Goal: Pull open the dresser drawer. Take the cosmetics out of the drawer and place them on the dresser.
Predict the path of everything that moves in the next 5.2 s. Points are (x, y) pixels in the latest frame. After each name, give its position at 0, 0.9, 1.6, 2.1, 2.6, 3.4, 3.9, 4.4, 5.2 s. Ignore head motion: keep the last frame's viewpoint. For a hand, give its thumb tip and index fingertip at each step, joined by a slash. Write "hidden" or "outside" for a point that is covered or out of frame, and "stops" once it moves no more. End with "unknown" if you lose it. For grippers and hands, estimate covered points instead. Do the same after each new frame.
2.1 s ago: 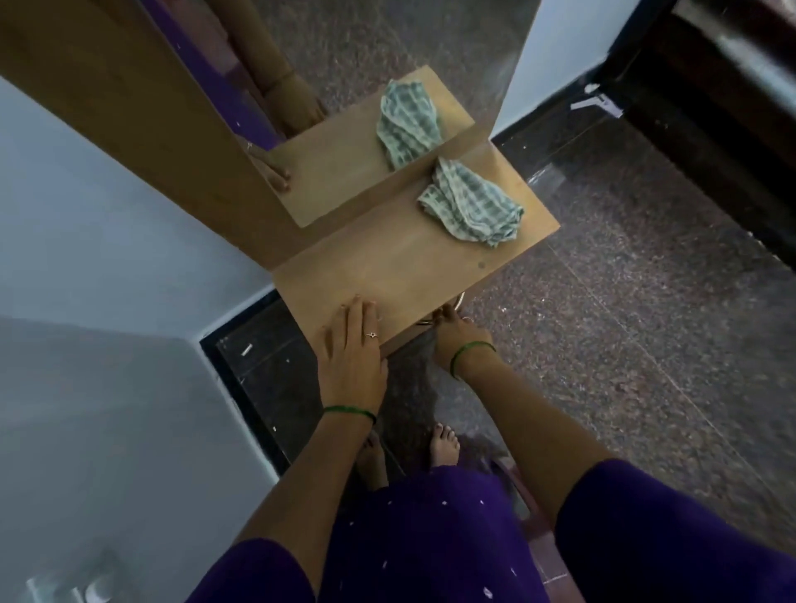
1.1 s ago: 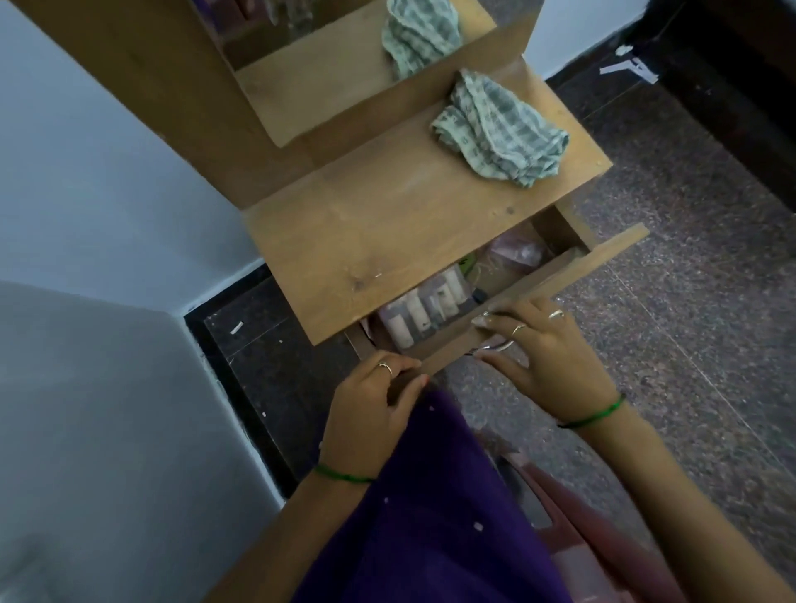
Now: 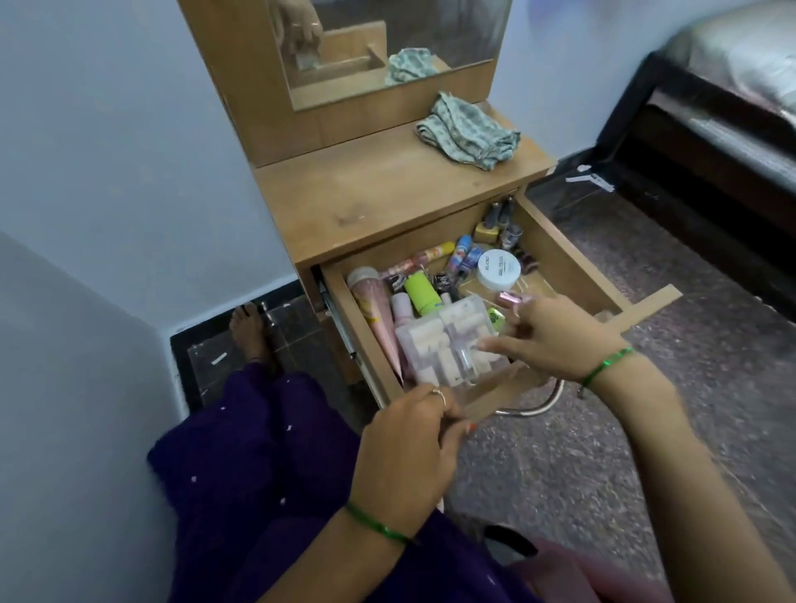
clear plastic box: (450, 344) (470, 355) (392, 189) (369, 176) (354, 165) stops
pink Vaseline tube: (377, 317) (377, 317) (377, 317) (377, 317) (377, 317) (364, 285) (384, 311) (407, 333) (226, 80)
left hand: (477, 414)/(469, 411) (477, 407)/(481, 361) (476, 403)/(480, 370) (517, 495)/(483, 448) (483, 467)/(478, 471) (416, 311)/(395, 296) (414, 317)/(401, 292) (418, 334)/(422, 317) (223, 44)/(193, 37)
right hand: (473, 341)/(515, 342) (449, 343)/(455, 317) (404, 160)/(410, 166) (359, 170)/(395, 167) (358, 188)/(402, 148) (420, 313)/(429, 274) (424, 312)/(428, 267) (421, 312)/(438, 285) (430, 314)/(432, 275)

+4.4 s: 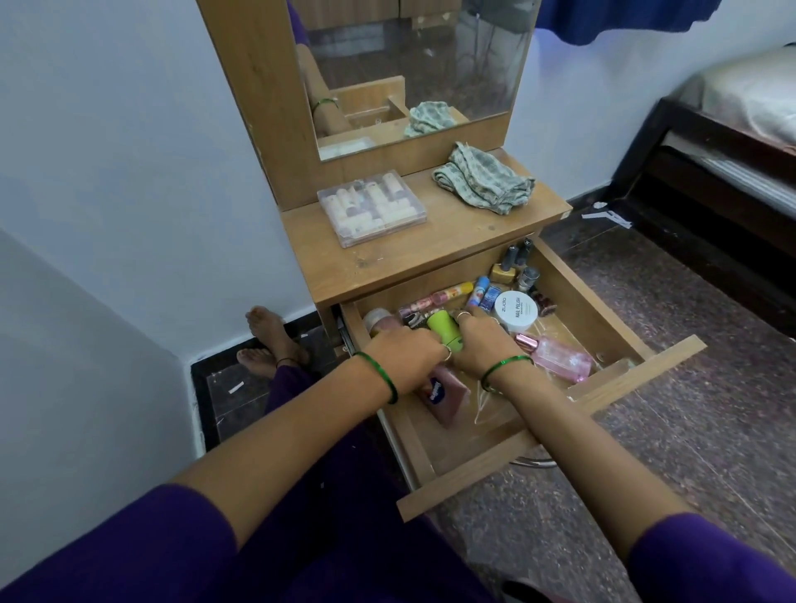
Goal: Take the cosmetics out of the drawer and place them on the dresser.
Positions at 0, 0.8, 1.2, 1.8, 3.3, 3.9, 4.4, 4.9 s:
pink Vaseline tube: (423, 373) (263, 140) (261, 149) (271, 149) (272, 140) stops
lime green bottle: (445, 331) (446, 332) (460, 274) (429, 165) (413, 154) stops
pink bottle with white cap: (423, 376) (423, 376) (423, 376) (423, 376) (419, 356) (424, 345) (453, 331) (318, 218)
small glass bottle with dark cap: (418, 321) (418, 321) (418, 321) (418, 321) (421, 321) (437, 323) (435, 310) (458, 291)
left hand: (433, 374)/(438, 357) (262, 112)/(237, 105) (263, 129)/(238, 118) (305, 217)/(276, 197) (447, 380)/(438, 377) (438, 372)/(429, 351) (458, 352)/(426, 305) (332, 244)/(313, 215)
right hand: (437, 351)/(454, 324) (446, 354)/(447, 315) (449, 302)/(452, 264) (416, 184)/(440, 151) (439, 326)/(430, 307) (444, 335)/(445, 318) (444, 327)/(450, 324) (448, 309)/(461, 303)

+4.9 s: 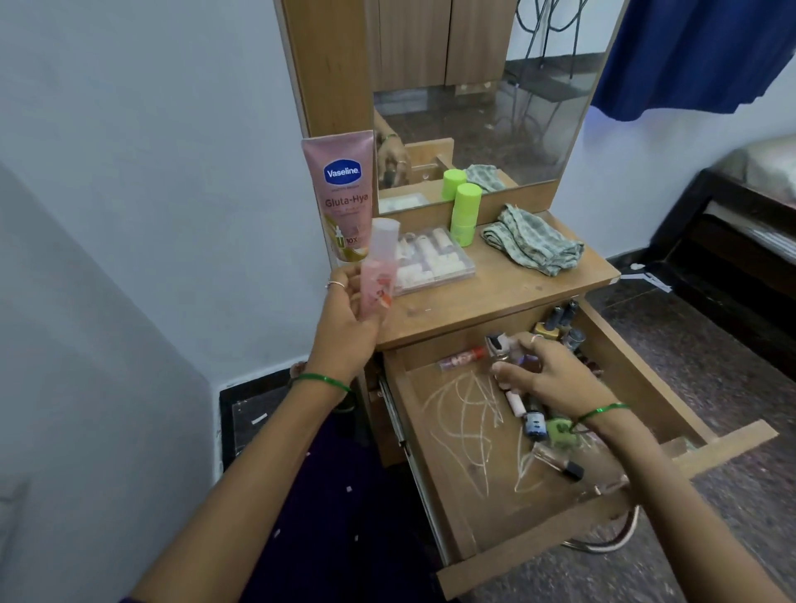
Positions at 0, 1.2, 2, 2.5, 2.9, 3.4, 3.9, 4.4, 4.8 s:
pink bottle with white cap: (379, 270) (357, 243) stops
small glass bottle with dark cap: (507, 351) (409, 284) stops
round white jar: (558, 372) (558, 372) (550, 373) (540, 320) (432, 251) stops
dark nail polish with white cap: (512, 398) (512, 398) (512, 398) (512, 398) (512, 398) (512, 398) (512, 398) (511, 399) (478, 348)
left hand: (388, 295)/(373, 266) (370, 270)/(350, 249) (438, 347)/(434, 321) (477, 413)/(481, 384) (470, 419)/(483, 415) (461, 426)/(484, 419) (489, 406)/(514, 383) (506, 381)/(512, 378) (499, 351)/(483, 339)
right hand: (494, 366)/(508, 363) (409, 304)/(415, 285) (555, 392)/(543, 348) (525, 331)/(533, 283) (435, 267)/(427, 242) (534, 361)/(534, 362) (522, 415)/(533, 388) (546, 412)/(540, 386) (553, 402)/(544, 387)

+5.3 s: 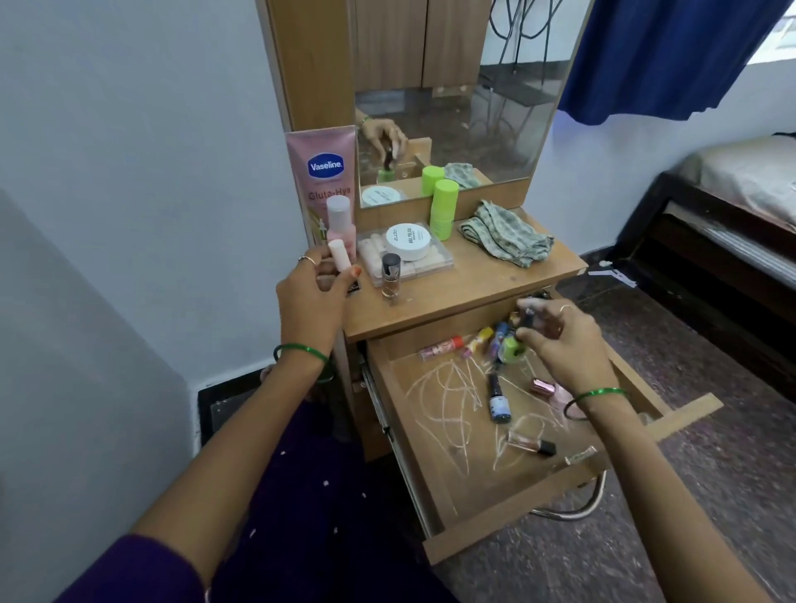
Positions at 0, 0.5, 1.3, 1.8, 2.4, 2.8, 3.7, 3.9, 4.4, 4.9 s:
green nail polish with black cap: (516, 341) (420, 282) (366, 284) (365, 271) stops
red and pink lip balm: (443, 347) (443, 347) (443, 347) (443, 347) (443, 347) (443, 347) (453, 340) (455, 344) (464, 373) (334, 307)
yellow and pink lip balm: (478, 342) (478, 342) (478, 342) (478, 342) (478, 342) (478, 342) (482, 349) (486, 340) (505, 314) (453, 272)
left hand: (356, 263)/(337, 241) (355, 273)/(342, 252) (345, 281)/(330, 254) (345, 280)/(333, 258) (345, 281)/(335, 269) (339, 279)/(329, 264) (431, 355)/(443, 349) (433, 360)/(444, 352) (452, 362)/(460, 368) (324, 304)/(334, 303)
right hand: (520, 332)/(517, 301) (424, 278)/(427, 258) (356, 268)/(371, 261) (366, 255)/(374, 244) (378, 312)/(373, 299) (370, 312)/(365, 297) (489, 350)/(483, 343) (503, 351)/(487, 341) (502, 313)/(504, 307) (448, 268)/(455, 264)

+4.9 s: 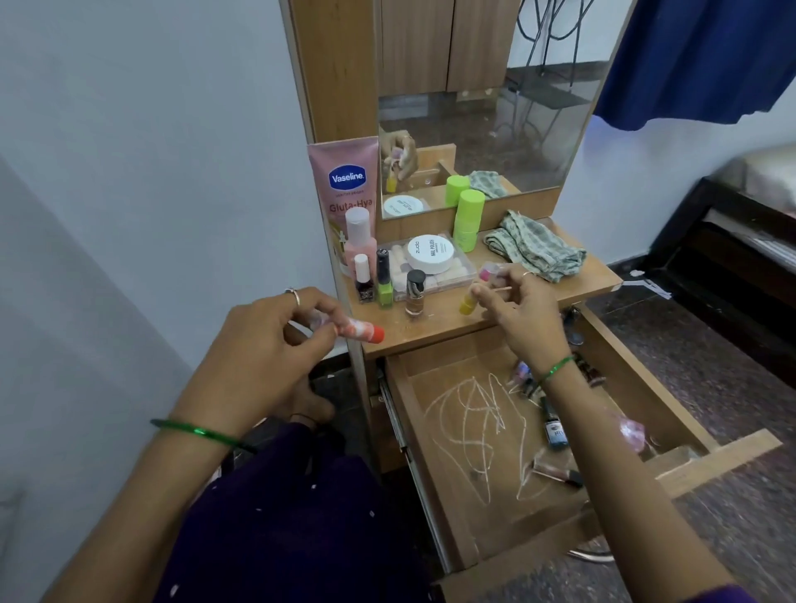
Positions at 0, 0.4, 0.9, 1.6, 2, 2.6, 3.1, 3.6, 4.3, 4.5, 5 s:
red and pink lip balm: (352, 328) (348, 320) (367, 302) (371, 296) stops
yellow and pink lip balm: (478, 290) (449, 290) (436, 286) stops
blue and pink lip balm: (519, 374) (519, 374) (519, 374) (519, 374) (519, 374) (523, 376) (526, 378) (461, 332) (395, 301) stops
left hand: (342, 325)/(353, 324) (356, 320)/(357, 310) (369, 293)/(376, 275) (379, 295)/(382, 256) (382, 296)/(379, 257) (496, 423)/(499, 407) (513, 453)/(515, 434) (504, 458)/(493, 455) (321, 372)/(330, 392) unknown
right hand: (473, 285)/(480, 281) (445, 304)/(454, 290) (434, 306)/(441, 294) (491, 337)/(490, 316) (561, 372)/(549, 357) (522, 363)/(509, 353) (539, 364)/(521, 359) (452, 357)/(453, 335) (389, 320)/(402, 308) (391, 319)/(403, 322) (402, 326)/(404, 328)

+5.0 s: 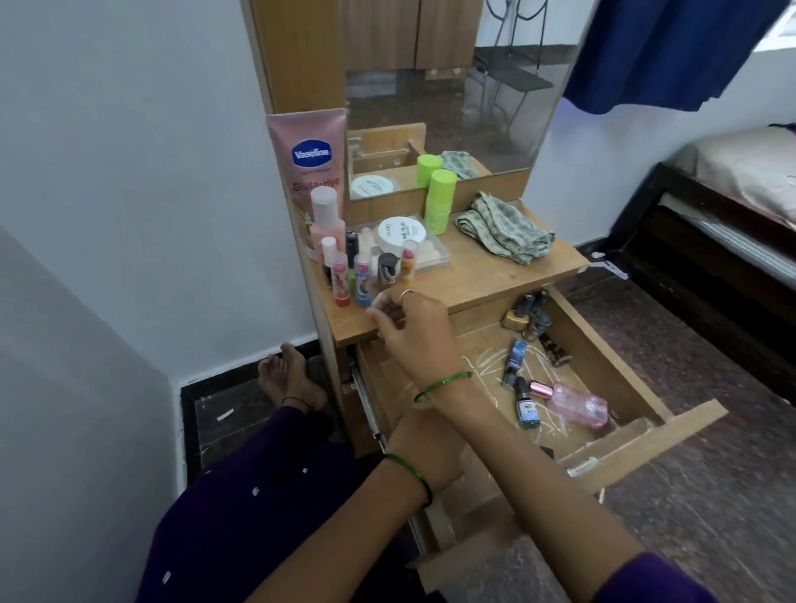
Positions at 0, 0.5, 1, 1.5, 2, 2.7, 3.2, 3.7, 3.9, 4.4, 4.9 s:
pink perfume bottle: (573, 404) (575, 408) (571, 369) (588, 347) (583, 348) (567, 354) (480, 276) (445, 262) (445, 260) (432, 254) (432, 255)
gold nail polish with black cap: (517, 316) (517, 316) (517, 316) hidden hidden (360, 340) (340, 293) stops
left hand: (314, 361)/(307, 366) (482, 437)/(486, 434) (483, 375)/(502, 372) (522, 318)/(548, 281) (522, 317)/(528, 309) (357, 333)/(363, 317) (331, 278)/(340, 252) (343, 288)/(338, 256) (349, 301)/(334, 266) (345, 308)/(330, 282) (348, 316)/(309, 274)
right hand: (373, 311)/(376, 313) (566, 414)/(566, 397) (545, 376)/(556, 356) (550, 355)/(571, 332) (547, 360)/(562, 336) (543, 365)/(557, 331) (456, 281)/(486, 256) (423, 276)/(456, 258) (428, 285)/(457, 260) (441, 283)/(449, 256) (520, 312)/(519, 295)

